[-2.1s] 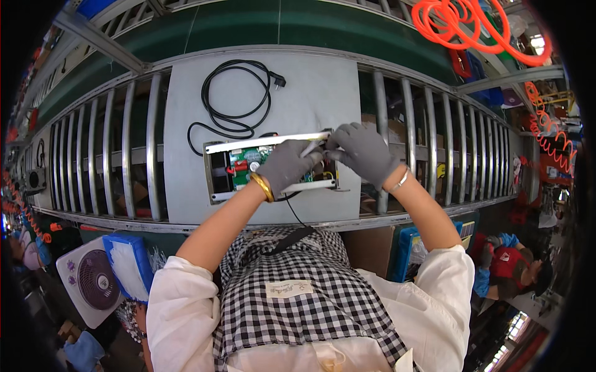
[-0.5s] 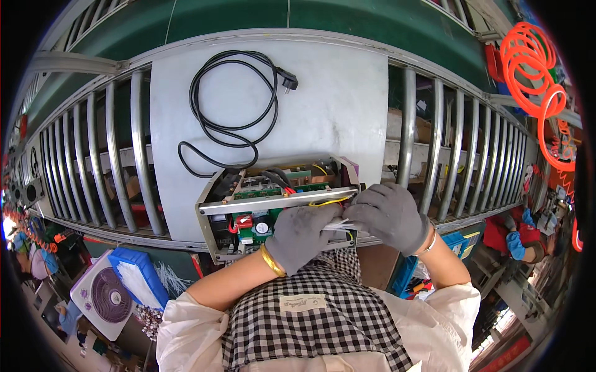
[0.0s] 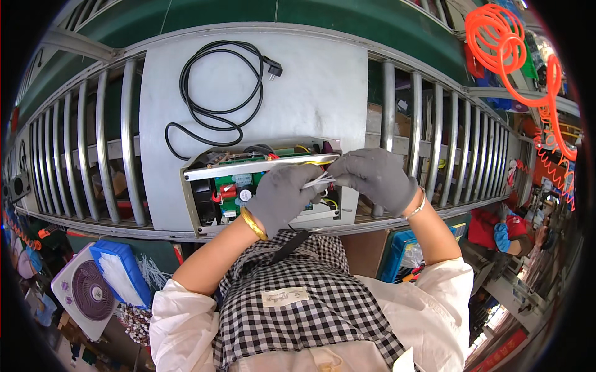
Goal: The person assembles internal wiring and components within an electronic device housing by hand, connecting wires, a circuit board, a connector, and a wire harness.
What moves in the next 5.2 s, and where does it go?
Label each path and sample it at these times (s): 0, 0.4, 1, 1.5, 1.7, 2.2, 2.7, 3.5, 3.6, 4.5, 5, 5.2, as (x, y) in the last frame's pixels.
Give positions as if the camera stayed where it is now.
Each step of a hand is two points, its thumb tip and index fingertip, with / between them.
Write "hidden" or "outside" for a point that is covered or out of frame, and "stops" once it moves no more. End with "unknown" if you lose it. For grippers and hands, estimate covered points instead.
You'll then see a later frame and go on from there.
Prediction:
bunch of white cable ties: (319, 180) (321, 171) (319, 162) (322, 148) (322, 120) (284, 185) (285, 185) (284, 191) (284, 186) (289, 198) (281, 190) (287, 214)
brown wire with clear terminal sleeve: hidden hidden hidden (340, 209) (340, 209) (340, 209) hidden hidden hidden (306, 208) (303, 185) (309, 195)
left hand: (327, 185)/(320, 181) (330, 179)/(323, 176) (329, 173)/(324, 172) (323, 165)/(321, 158) (322, 139)/(311, 127) (285, 188)/(281, 174) (281, 185)/(285, 173) (280, 186)/(287, 178) (279, 182)/(286, 174) (296, 198)/(299, 184) (295, 197)/(295, 182) (294, 209)/(296, 201)
right hand: (340, 183)/(336, 172) (341, 178)/(339, 167) (342, 173)/(340, 161) (337, 170)/(334, 158) (336, 164)/(331, 150) (318, 189)/(321, 173) (305, 178)/(303, 174) (317, 193)/(314, 187) (316, 191)/(313, 185) (322, 209)/(311, 200) (331, 180)/(314, 186) (331, 192)/(319, 185)

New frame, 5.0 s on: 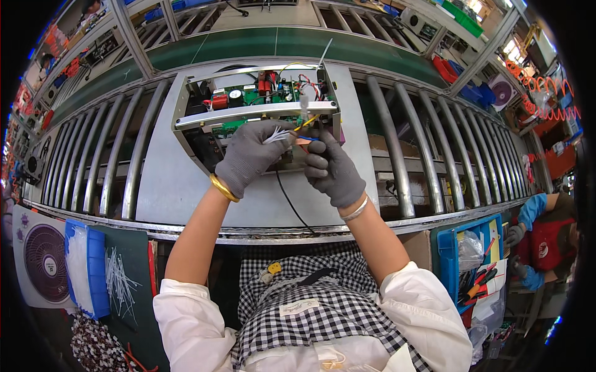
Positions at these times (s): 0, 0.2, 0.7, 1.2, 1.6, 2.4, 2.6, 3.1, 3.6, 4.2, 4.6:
bunch of white cable ties: (277, 137) (284, 161) (321, 163) (322, 158) (313, 141) (324, 136) (323, 133) (316, 170) (327, 180) (311, 161) (292, 142)
brown wire with clear terminal sleeve: (300, 126) (311, 158) (313, 158) (318, 149) (329, 151) (329, 151) (329, 151) (319, 157) (333, 159) (331, 156) (313, 148)
left hand: (292, 139)/(292, 131) (292, 155)/(292, 135) (312, 164)/(322, 143) (326, 160)/(328, 142) (313, 140)/(317, 142) (329, 147)/(327, 136) (335, 139)/(332, 125) (316, 169)/(315, 145) (334, 174)/(339, 159) (330, 157)/(331, 151) (306, 135)/(311, 134)
right hand: (330, 128)/(314, 139) (335, 148)/(322, 150) (346, 154)/(339, 147) (343, 147)/(338, 150) (332, 142)/(349, 113) (339, 140)/(347, 118) (336, 141)/(348, 117) (342, 164)/(349, 129) (349, 164)/(345, 157) (343, 138)/(341, 150) (329, 143)/(344, 115)

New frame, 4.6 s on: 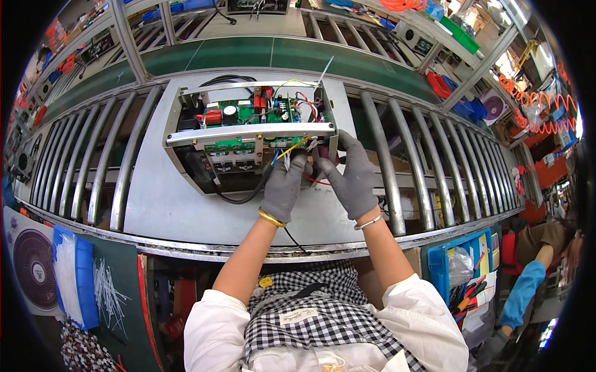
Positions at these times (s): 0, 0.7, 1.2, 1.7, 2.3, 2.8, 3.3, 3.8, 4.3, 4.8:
open metal device housing with circuit boards: (251, 137) (251, 136) (249, 136) (249, 136) (249, 136) (252, 133) (244, 125) (225, 139) (219, 143) (222, 138)
bunch of white cable ties: (287, 159) (289, 154) (299, 209) (321, 213) (307, 171) (315, 156) (303, 114) hidden hidden hidden
red wire: (319, 182) (319, 182) (322, 182) (313, 181) (322, 167) hidden hidden hidden hidden hidden
left hand: (302, 153)/(306, 151) (307, 147)/(311, 153) (304, 194)/(303, 176) (312, 210)/(323, 192) (313, 173)/(318, 159) (311, 161)/(314, 150) (300, 120)/(299, 112) (278, 97)/(276, 92) (281, 94)/(279, 88) (281, 94)/(274, 85)
right hand: (325, 161)/(341, 134) (324, 161)/(339, 129) (338, 182)/(344, 167) (345, 182)/(350, 179) (339, 165)/(337, 169) (330, 157)/(338, 140) (316, 116)/(328, 119) (297, 98)/(311, 94) (290, 91)/(308, 91) (296, 93)/(311, 90)

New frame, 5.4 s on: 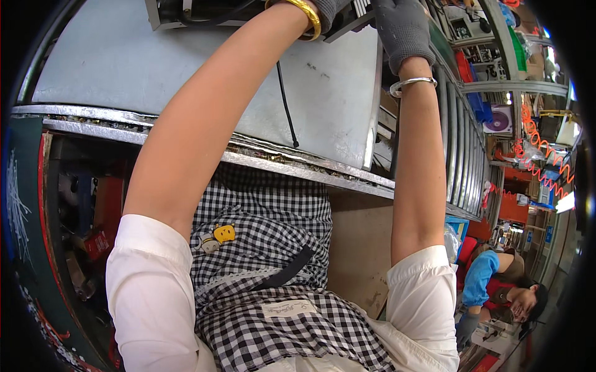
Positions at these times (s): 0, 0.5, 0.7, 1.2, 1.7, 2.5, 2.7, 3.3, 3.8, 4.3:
open metal device housing with circuit boards: (242, 9) (244, 10) (245, 8) outside outside outside outside stops
bunch of white cable ties: hidden hidden hidden hidden (348, 33) (262, 20) (257, 22) (243, 20) (284, 73) (303, 49)
thin black wire: (286, 104) (286, 104) (286, 104) (286, 104) (286, 104) (286, 104) (283, 108) (269, 111) (353, 59) (388, 18)
left hand: outside outside outside outside (328, 32)/(331, 5) (289, 28)/(281, 18) (278, 34)/(272, 32) (262, 35)/(255, 39) (292, 71)/(308, 52) (314, 53)/(320, 35)
right hand: outside/(391, 4) outside/(390, 3) outside/(393, 1) outside/(390, 1) (368, 1)/(376, 16) (359, 29)/(370, 27) (319, 11)/(310, 18) (291, 61)/(286, 61) (364, 81)/(361, 79) (401, 29)/(388, 26)

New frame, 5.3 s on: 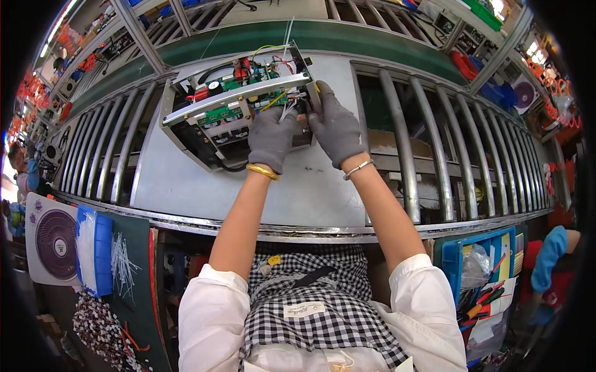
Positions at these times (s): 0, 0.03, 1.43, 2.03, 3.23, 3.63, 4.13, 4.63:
bunch of white cable ties: (287, 112) (287, 112) (280, 108) (280, 110) (274, 174) (292, 156) (290, 144) (297, 162)
thin black wire: hidden hidden hidden hidden (290, 133) (296, 125) (303, 120) (296, 140)
left hand: (296, 109)/(290, 121) (296, 109)/(290, 121) (293, 109)/(293, 119) (290, 108)/(295, 115) (283, 163)/(275, 146) (289, 156)/(282, 132) (295, 145)/(290, 135) (295, 165)/(291, 147)
right hand: (315, 115)/(323, 83) (316, 116)/(323, 84) (314, 116)/(322, 95) (314, 118)/(321, 97) (314, 143)/(325, 119) (291, 138)/(297, 131) (305, 142)/(309, 127) (304, 148)/(304, 144)

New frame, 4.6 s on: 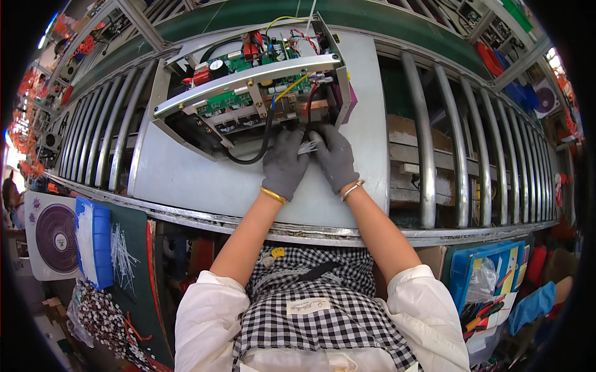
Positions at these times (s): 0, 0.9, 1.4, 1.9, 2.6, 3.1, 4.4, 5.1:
bunch of white cable ties: (307, 147) (274, 146) (290, 153) (294, 155) (290, 171) (278, 161) (283, 160) (284, 160)
thin black wire: (307, 123) (288, 125) (290, 119) (296, 116) (288, 129) (283, 120) stops
left hand: (305, 151)/(301, 130) (280, 136)/(275, 130) (292, 147)/(290, 136) (294, 156)/(295, 137) (293, 170)/(289, 148) (281, 161)/(284, 146) stops
right hand: (316, 134)/(316, 128) (308, 137)/(309, 134) (303, 133)/(300, 128) (306, 131)/(308, 126) (311, 131)/(311, 129) (309, 133)/(310, 133) stops

